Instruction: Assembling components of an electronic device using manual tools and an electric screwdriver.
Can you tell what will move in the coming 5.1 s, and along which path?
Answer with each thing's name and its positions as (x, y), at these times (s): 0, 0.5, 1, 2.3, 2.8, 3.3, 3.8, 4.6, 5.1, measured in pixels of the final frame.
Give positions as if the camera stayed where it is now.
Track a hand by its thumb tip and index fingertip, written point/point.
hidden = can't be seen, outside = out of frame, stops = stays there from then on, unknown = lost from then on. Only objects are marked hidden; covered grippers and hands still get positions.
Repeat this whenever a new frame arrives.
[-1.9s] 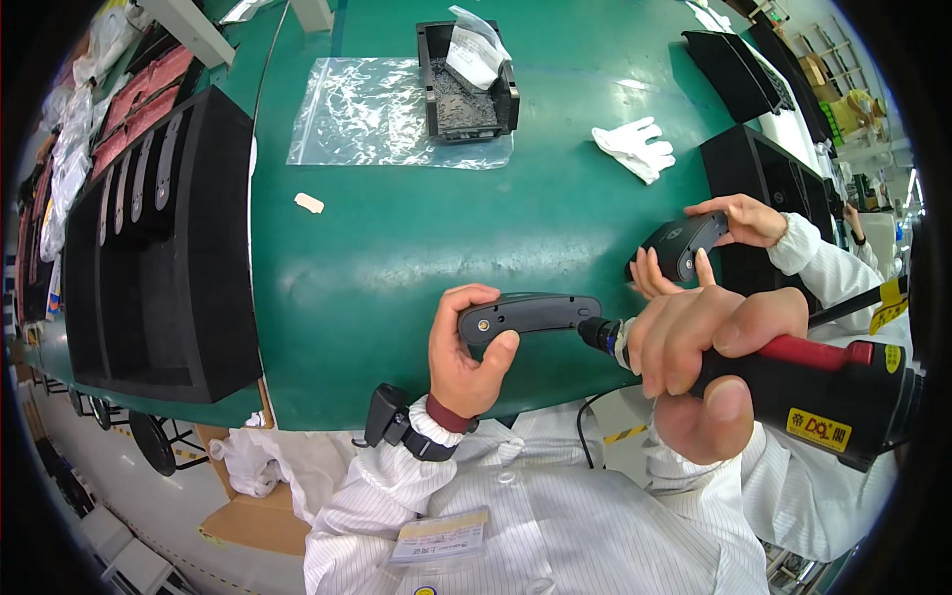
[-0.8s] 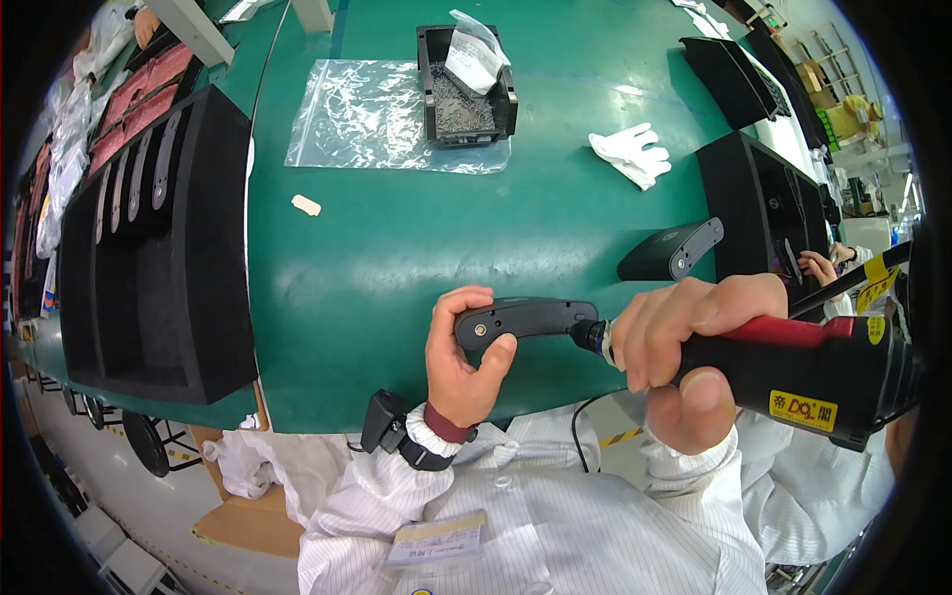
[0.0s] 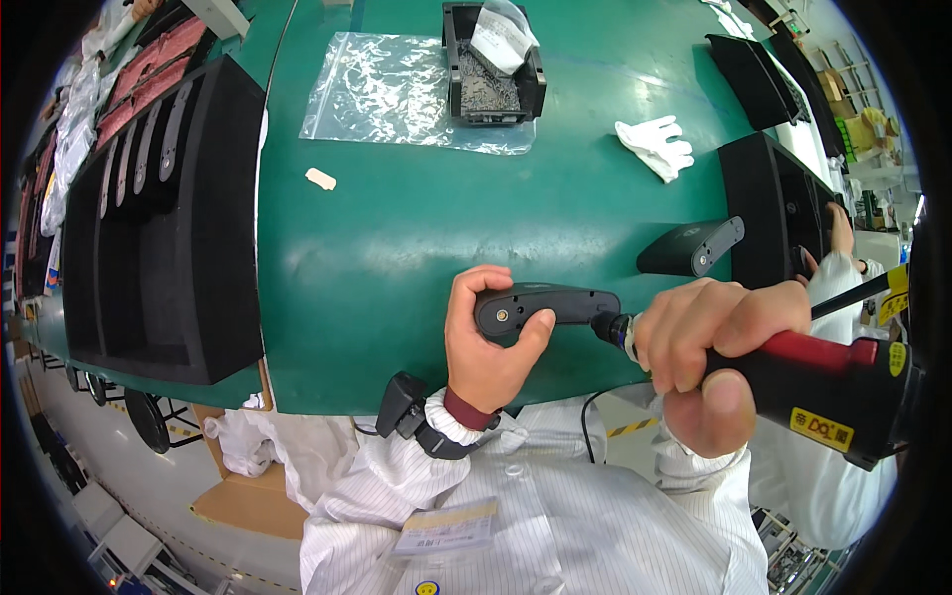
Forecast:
black electronic device: (546, 306) (545, 305) (536, 305) (526, 307) (540, 303) (552, 299) (501, 291) (372, 310) (263, 374)
black and red electric screwdriver: (762, 372) (804, 335) (732, 376) (678, 384) (676, 349) (815, 353) (718, 325) (708, 379) (583, 320)
right hand: (705, 398)/(724, 342) (858, 370)/(829, 241) (702, 472)/(725, 291) (592, 432)/(645, 300) (610, 381)/(655, 292) (890, 405)/(876, 255) (722, 308)/(709, 279) (681, 385)/(708, 346) (561, 324)/(580, 305)

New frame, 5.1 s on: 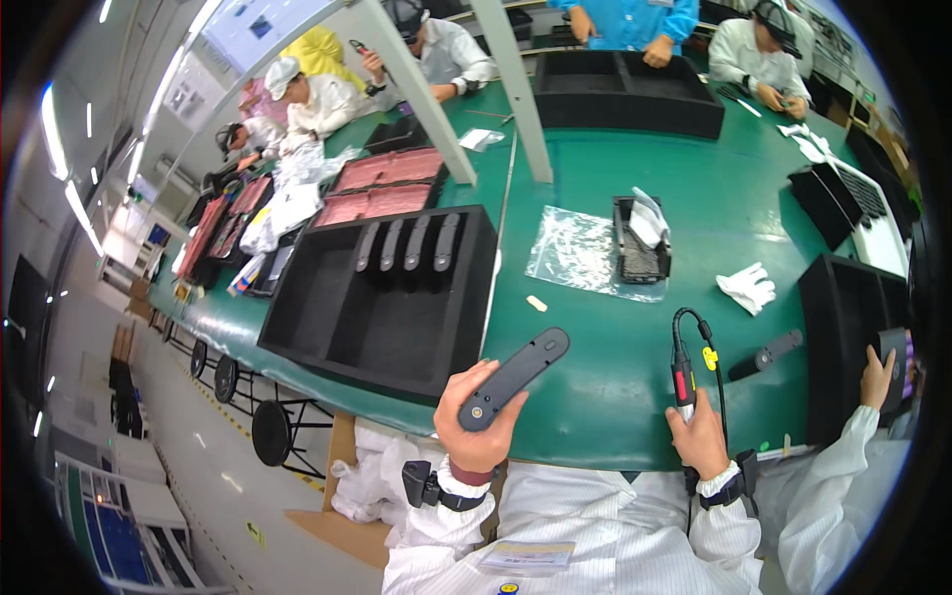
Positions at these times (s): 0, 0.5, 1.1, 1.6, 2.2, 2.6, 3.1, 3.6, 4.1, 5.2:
black electronic device: (513, 378) (535, 384) (621, 412) (620, 418) (627, 438) (628, 439) (630, 436) (626, 446) (630, 444) (627, 465)
left hand: (523, 392)/(486, 371) (540, 401)/(498, 387) (610, 433)/(588, 414) (613, 442)/(590, 410) (617, 462)/(611, 423) (611, 460)/(616, 429) (618, 458)/(605, 418) (616, 469)/(612, 427) (612, 466)/(607, 429) (608, 475)/(639, 414)
right hand: (671, 412)/(686, 402) (664, 421)/(685, 385) (646, 420)/(667, 371) (671, 431)/(682, 403) (669, 451)/(671, 446) (673, 451)/(677, 446) (671, 446)/(682, 438) (669, 457)/(684, 452) (673, 456)/(691, 424) (636, 541)/(650, 490)

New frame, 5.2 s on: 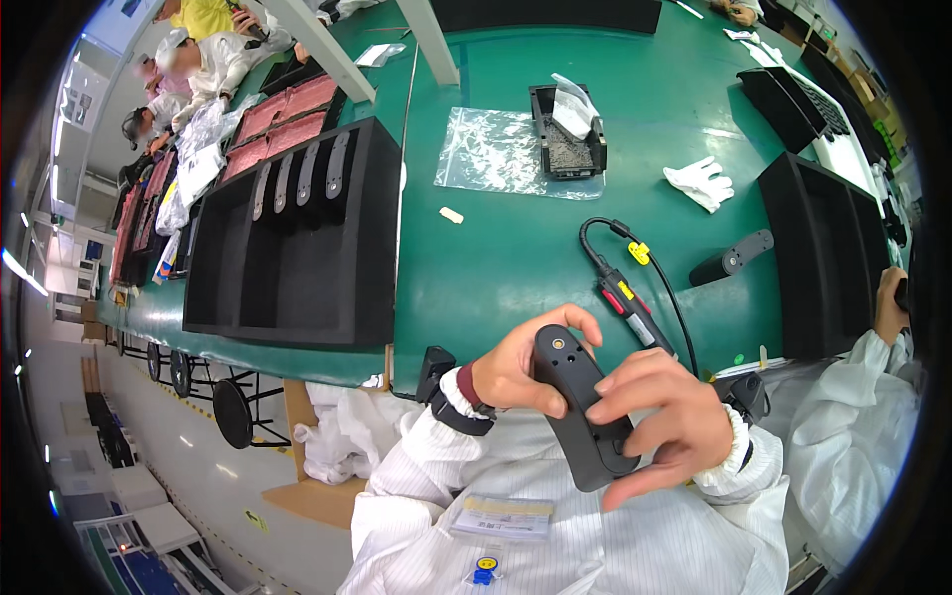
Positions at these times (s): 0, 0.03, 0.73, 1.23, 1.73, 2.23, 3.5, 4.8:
black electronic device: (582, 408) (583, 408) (588, 414) (590, 415) (589, 415) (586, 410) (520, 323) (537, 339)
white cloth glove: (699, 183) (699, 183) (699, 183) (699, 183) (699, 183) (699, 183) (708, 181) (565, 334)
left hand: (560, 420)/(590, 337) (562, 419)/(591, 337) (567, 442)/(573, 363) (569, 446)/(574, 366) (569, 444)/(574, 363) (566, 438)/(568, 358) (522, 341)/(492, 313) (544, 354)/(517, 326)
right hand: (605, 506)/(614, 444) (608, 507)/(620, 443) (627, 452)/(619, 405) (633, 455)/(617, 404) (632, 453)/(617, 406) (631, 447)/(612, 397) (653, 194)/(649, 187) (585, 367)/(576, 349)

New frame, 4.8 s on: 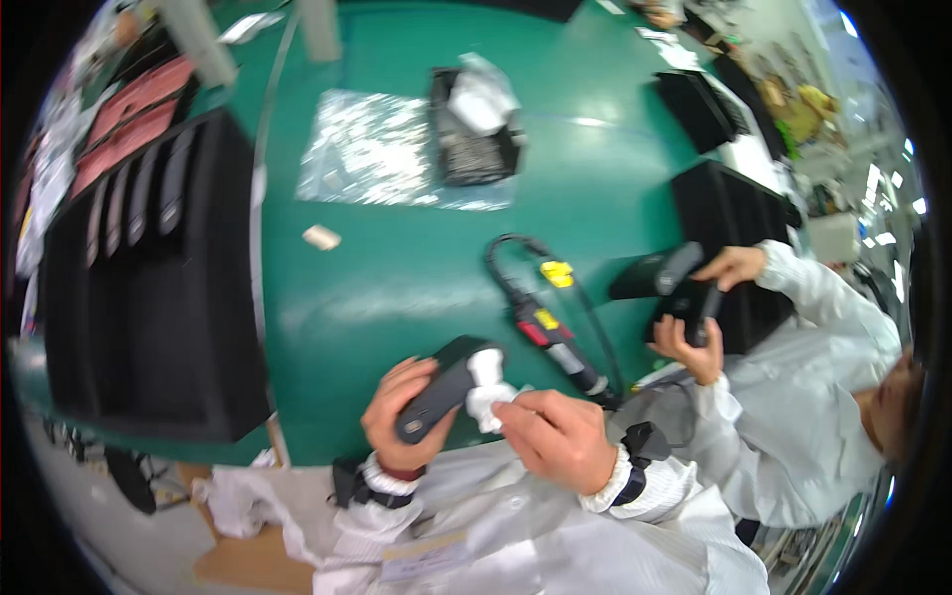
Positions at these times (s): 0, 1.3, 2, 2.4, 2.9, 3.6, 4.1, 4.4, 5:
black electronic device: (445, 390) (403, 381) (397, 374) (398, 372) (439, 380) (412, 375) (440, 376) (438, 383) (445, 379)
white cloth glove: (488, 390) (575, 363) (588, 368) (592, 365) (557, 359) (596, 355) (559, 355) (518, 362) (509, 363)
left hand: (454, 402)/(420, 380) (415, 395)/(380, 369) (411, 391)/(375, 365) (405, 389)/(374, 363) (447, 394)/(413, 374) (422, 390)/(389, 363) (447, 387)/(415, 366) (447, 396)/(411, 378) (451, 393)/(419, 373)
right hand: (515, 421)/(506, 407) (476, 410)/(463, 381) (482, 400)/(476, 376) (468, 412)/(467, 391) (554, 349)/(554, 340) (489, 399)/(493, 384) (526, 384)/(521, 370) (489, 399)/(476, 389) (524, 382)/(510, 364)

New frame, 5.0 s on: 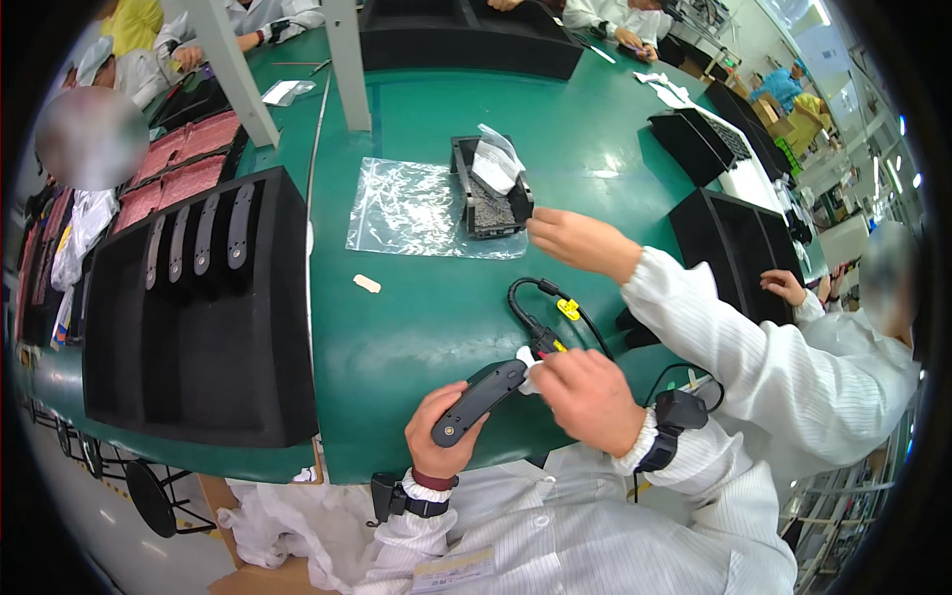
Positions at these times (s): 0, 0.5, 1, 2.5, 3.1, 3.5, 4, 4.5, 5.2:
black electronic device: (479, 400) (480, 400) (482, 401) (480, 406) (493, 398) (492, 407) stops
white cloth glove: (530, 369) (525, 369) (519, 414) (513, 406) (525, 392) (516, 400) stops
left hand: (484, 414)/(457, 393) (484, 415)/(457, 394) (486, 415)/(459, 394) (485, 424)/(464, 399) (493, 418)/(472, 390) (493, 428)/(471, 398) stops
right hand: (546, 398)/(534, 382) (534, 403)/(526, 388) (514, 399)/(519, 391) (509, 390)/(521, 379) (537, 383)/(531, 370) (518, 390)/(522, 379) (520, 390)/(527, 380) stops

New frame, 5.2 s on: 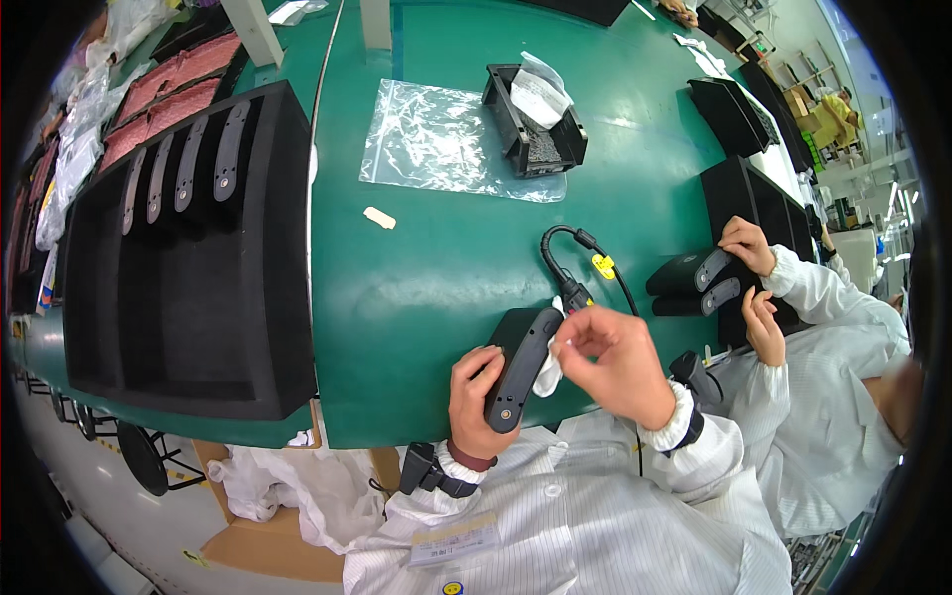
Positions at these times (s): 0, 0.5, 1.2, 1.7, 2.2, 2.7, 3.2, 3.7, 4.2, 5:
black electronic device: (521, 366) (520, 359) (520, 375) (520, 378) (519, 377) (521, 377) (521, 378) (522, 377) (524, 377) (517, 386)
white cloth glove: (550, 364) (548, 371) (556, 399) (560, 404) (560, 406) (562, 405) (560, 407) (560, 407) (560, 409) (571, 353)
left hand: (514, 387)/(499, 359) (515, 386)/(500, 353) (518, 407)/(518, 381) (513, 409)/(522, 393) (514, 411)/(524, 394) (515, 411)/(521, 392) (517, 410)/(520, 391) (515, 408)/(518, 388) (512, 404)/(514, 386) (513, 406)/(507, 371)
right hand: (560, 352)/(563, 342) (557, 349)/(563, 340) (563, 380)/(556, 391) (562, 388)/(553, 399) (566, 388)/(556, 399) (569, 389)/(555, 398) (566, 386)/(554, 398) (562, 386)/(553, 396) (567, 386)/(555, 396) (570, 403)/(561, 385)

